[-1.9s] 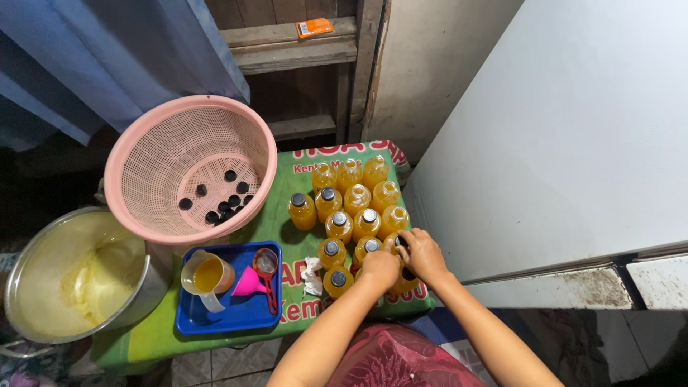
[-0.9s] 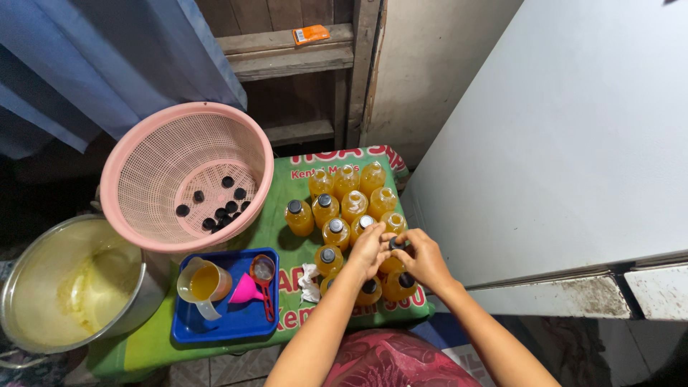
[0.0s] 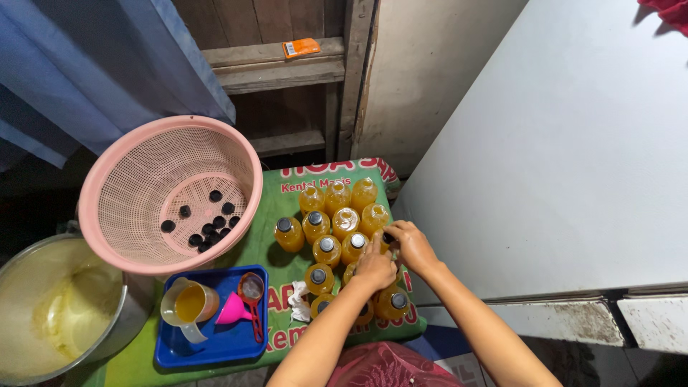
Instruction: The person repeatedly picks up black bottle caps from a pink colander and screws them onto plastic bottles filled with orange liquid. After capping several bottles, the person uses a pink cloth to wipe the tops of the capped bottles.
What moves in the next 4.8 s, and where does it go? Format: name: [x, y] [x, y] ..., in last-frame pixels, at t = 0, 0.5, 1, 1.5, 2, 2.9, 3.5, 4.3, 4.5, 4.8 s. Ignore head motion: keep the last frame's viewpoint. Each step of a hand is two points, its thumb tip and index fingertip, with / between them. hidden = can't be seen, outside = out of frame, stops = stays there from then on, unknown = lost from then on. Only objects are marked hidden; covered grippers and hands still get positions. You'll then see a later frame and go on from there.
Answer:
handful of black bottle caps: [211, 233] [211, 233] [211, 233] [211, 233] [211, 233] [211, 233] [211, 233] [216, 226] [220, 232] [230, 241]
left hand: [394, 264]/[392, 249] [392, 266]/[387, 257] [393, 266]/[388, 252] [391, 268]/[391, 249] [365, 257]/[364, 258] [191, 230]/[194, 219] [188, 235]/[191, 230] [209, 260]/[212, 259] stops
right hand: [398, 247]/[387, 228] [395, 247]/[388, 231] [382, 248]/[392, 227] [391, 245]/[385, 230] [373, 244]/[374, 230] [231, 231]/[220, 221] [215, 228]/[213, 228] [224, 244]/[209, 232] [227, 252]/[220, 238] [234, 253]/[219, 245]

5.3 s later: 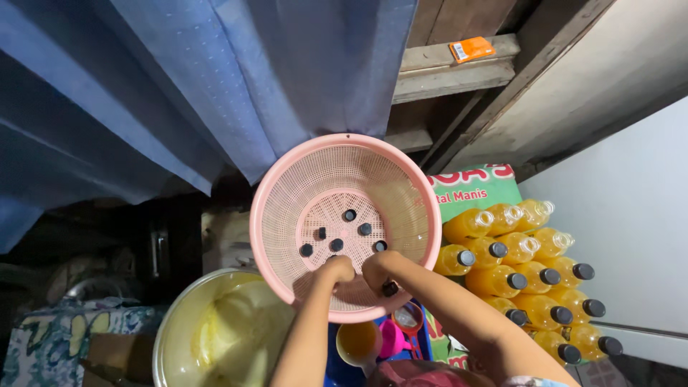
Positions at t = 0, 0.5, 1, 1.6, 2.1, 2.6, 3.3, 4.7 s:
handful of black bottle caps: [389, 288] [395, 285] [405, 280] [488, 282] [482, 285] [493, 284] hidden hidden
black bottle cap: hidden hidden hidden [535, 265] [537, 265] [546, 266] [544, 256] [515, 254]
left hand: [348, 275]/[344, 280] [350, 252]/[356, 251] [383, 242]/[402, 249] [487, 255]/[502, 262] [502, 273]/[497, 266] [504, 260]/[501, 265] [521, 294]/[524, 264] [506, 287]/[491, 269]
right hand: [380, 290]/[369, 285] [377, 288]/[373, 281] [401, 314]/[404, 285] [546, 245]/[532, 246] [533, 269]/[539, 252] [545, 268]/[543, 256] [542, 264]/[542, 245] [519, 260]/[512, 248]

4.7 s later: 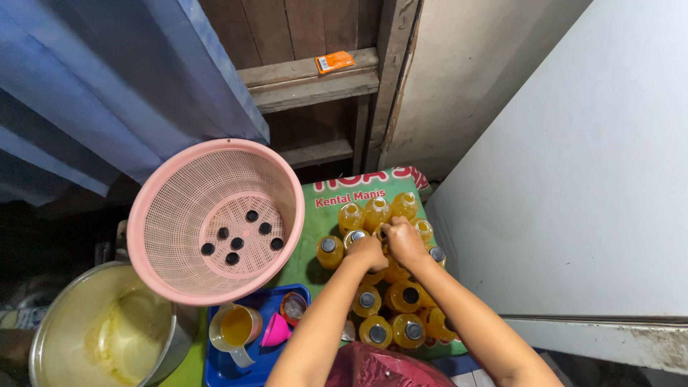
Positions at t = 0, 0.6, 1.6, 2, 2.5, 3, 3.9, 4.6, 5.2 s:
left hand: [379, 262]/[373, 247] [381, 262]/[375, 252] [379, 264]/[376, 256] [380, 265]/[377, 257] [380, 268]/[377, 259] [376, 272]/[375, 264] [381, 268]/[378, 240] [380, 269]/[377, 244] [397, 238]/[399, 221]
right hand: [388, 235]/[382, 225] [388, 237]/[384, 224] [391, 238]/[381, 230] [398, 237]/[378, 232] [394, 238]/[379, 227] [387, 239]/[375, 233] [381, 236]/[389, 227] [384, 240]/[382, 224] [398, 256]/[393, 235]

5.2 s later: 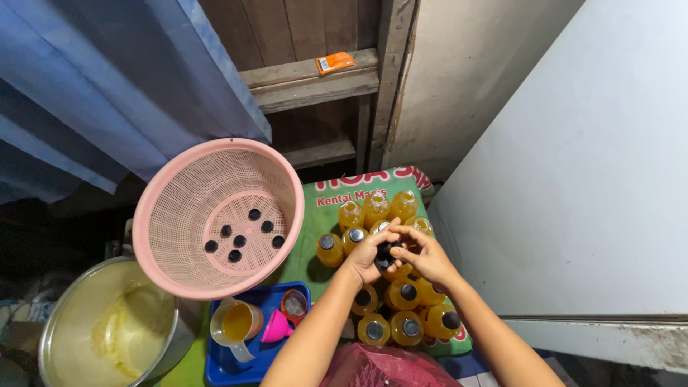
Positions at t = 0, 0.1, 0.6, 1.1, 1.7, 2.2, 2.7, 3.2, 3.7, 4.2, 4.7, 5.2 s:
handful of black bottle caps: [384, 256] [386, 257] hidden hidden hidden hidden hidden [384, 234] hidden hidden hidden hidden
black bottle cap: hidden hidden [440, 218] [417, 224] [410, 225] [414, 223] [415, 224] stops
black bottle cap: hidden hidden hidden hidden hidden hidden hidden hidden [382, 216] [362, 203] [346, 201] [345, 202]
left hand: [393, 235]/[396, 218] [398, 236]/[406, 235] [410, 260]/[422, 235] [406, 265]/[421, 237] [405, 263]/[402, 255] [406, 266]/[403, 255] [405, 263]/[405, 241] [382, 202]/[396, 208] [370, 207]/[377, 214] [346, 221]/[336, 204] [354, 219]/[345, 204] [348, 218]/[345, 197]
right hand: [394, 252]/[389, 232] [397, 253]/[392, 232] [427, 221]/[431, 210] [422, 231]/[413, 214] [422, 234]/[409, 217] [403, 231]/[422, 218] [410, 230]/[417, 220] [406, 224]/[403, 215] [384, 219]/[381, 204] [360, 212]/[360, 193] [350, 210]/[342, 196] [348, 213]/[342, 197]

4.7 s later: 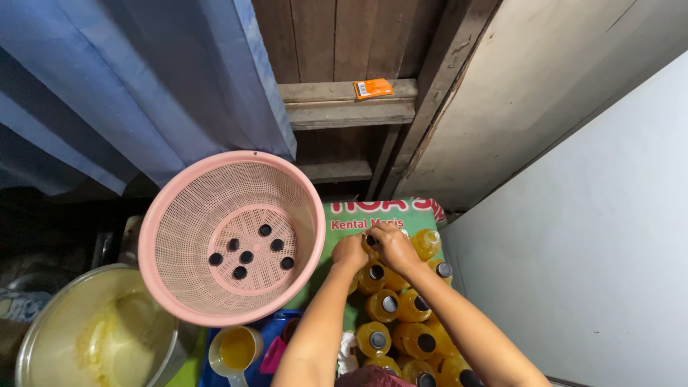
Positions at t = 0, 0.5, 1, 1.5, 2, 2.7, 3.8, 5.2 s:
black bottle cap: hidden hidden hidden hidden hidden hidden [413, 238] [398, 235]
left hand: [373, 256]/[365, 238] [367, 253]/[366, 230] [361, 251]/[365, 231] [360, 248]/[366, 231] [362, 241]/[364, 233] [359, 251]/[365, 232] [405, 260]/[400, 246] [399, 262]/[390, 263]
right hand: [375, 250]/[368, 234] [370, 251]/[367, 234] [368, 247]/[374, 237] [369, 252]/[368, 234] [370, 254]/[366, 237] [366, 249]/[367, 232] [413, 243]/[421, 240] [403, 247]/[398, 228]

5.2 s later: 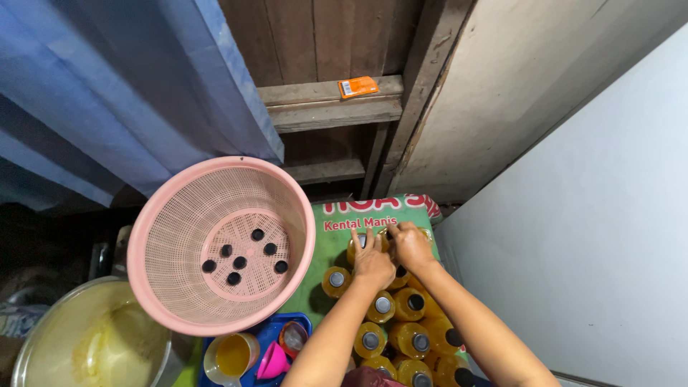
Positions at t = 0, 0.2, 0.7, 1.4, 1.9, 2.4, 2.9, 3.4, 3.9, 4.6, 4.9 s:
black bottle cap: [270, 248] [270, 248] [270, 248] [270, 248] [270, 248] hidden hidden hidden [263, 258] [318, 283] [347, 283]
left hand: [391, 261]/[383, 262] [394, 261]/[381, 263] [392, 260]/[383, 259] [356, 261]/[354, 243] [258, 270]/[260, 260] [300, 253]/[303, 244] [297, 268]/[299, 266] [297, 262]/[291, 255] [263, 251]/[267, 251] [266, 269]/[267, 266] [320, 285]/[319, 276]
right hand: [396, 245]/[390, 226] [384, 236]/[401, 232] [393, 242]/[390, 228] [356, 241]/[360, 220] [278, 267]/[275, 255] [275, 276]/[276, 271] [271, 276]/[274, 269] [274, 277]/[277, 269] [261, 277]/[264, 251] [308, 293]/[314, 273] [340, 291]/[345, 277]

